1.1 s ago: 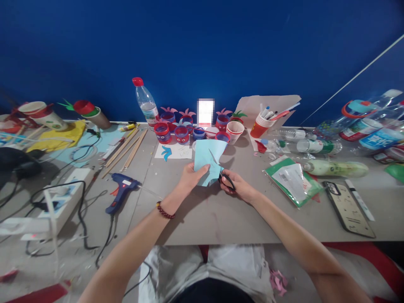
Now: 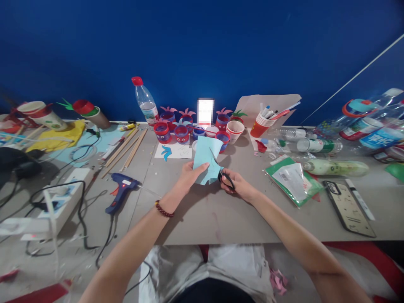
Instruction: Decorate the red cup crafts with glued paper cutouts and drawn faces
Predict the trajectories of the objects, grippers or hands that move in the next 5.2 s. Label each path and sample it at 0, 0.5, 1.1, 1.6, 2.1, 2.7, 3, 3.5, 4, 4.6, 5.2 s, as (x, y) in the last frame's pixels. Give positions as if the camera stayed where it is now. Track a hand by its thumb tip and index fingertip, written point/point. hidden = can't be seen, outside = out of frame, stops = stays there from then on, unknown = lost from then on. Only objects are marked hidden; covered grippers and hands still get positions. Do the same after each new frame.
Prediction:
light blue paper sheet: (206, 159) (204, 155) (205, 153) (204, 152) (204, 151) (209, 148) (208, 152) (208, 150) (210, 151) stops
left hand: (210, 164)/(208, 166) (203, 158)/(199, 155) (201, 157)/(194, 149) (198, 155)/(190, 148) (201, 155)/(190, 146) (207, 165)/(208, 162) (206, 159)/(202, 162) (202, 155)/(201, 158) (205, 157)/(203, 159) stops

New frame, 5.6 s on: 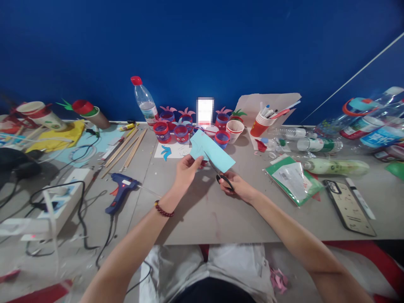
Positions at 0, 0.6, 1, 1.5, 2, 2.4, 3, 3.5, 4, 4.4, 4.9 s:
right hand: (217, 180)/(220, 179) (216, 181)/(221, 181) (216, 181)/(226, 187) (215, 181)/(223, 183) (214, 182)/(223, 184) (215, 184)/(226, 187) (215, 183)/(226, 187) (215, 182)/(224, 187) (216, 184)/(222, 183) (216, 185)/(218, 182) (216, 183)/(218, 183)

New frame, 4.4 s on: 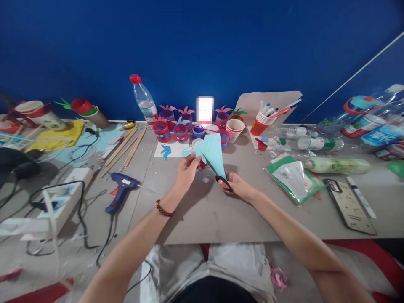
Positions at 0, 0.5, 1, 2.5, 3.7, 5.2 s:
light blue paper sheet: (211, 151) (211, 152) (211, 152) (215, 166) (216, 162) (205, 164)
black-handled scissors: (217, 174) (216, 174) (216, 174) (237, 177) (226, 176) (222, 177)
left hand: (203, 157)/(200, 164) (205, 157)/(199, 164) (206, 157)/(200, 164) (210, 168)/(206, 174) (210, 163)/(207, 171) (212, 170)/(210, 173)
right hand: (216, 185)/(219, 181) (216, 183)/(218, 182) (215, 184)/(221, 186) (249, 188)/(233, 193) (228, 184)/(229, 187) (222, 184)/(223, 192)

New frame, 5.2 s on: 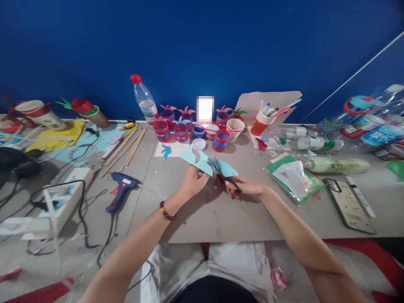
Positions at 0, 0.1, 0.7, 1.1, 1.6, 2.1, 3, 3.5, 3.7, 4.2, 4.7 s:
light blue paper sheet: (205, 163) (204, 163) (205, 163) (219, 164) (220, 164) (220, 164) (220, 163) (220, 164) (220, 164) (219, 162) (216, 160)

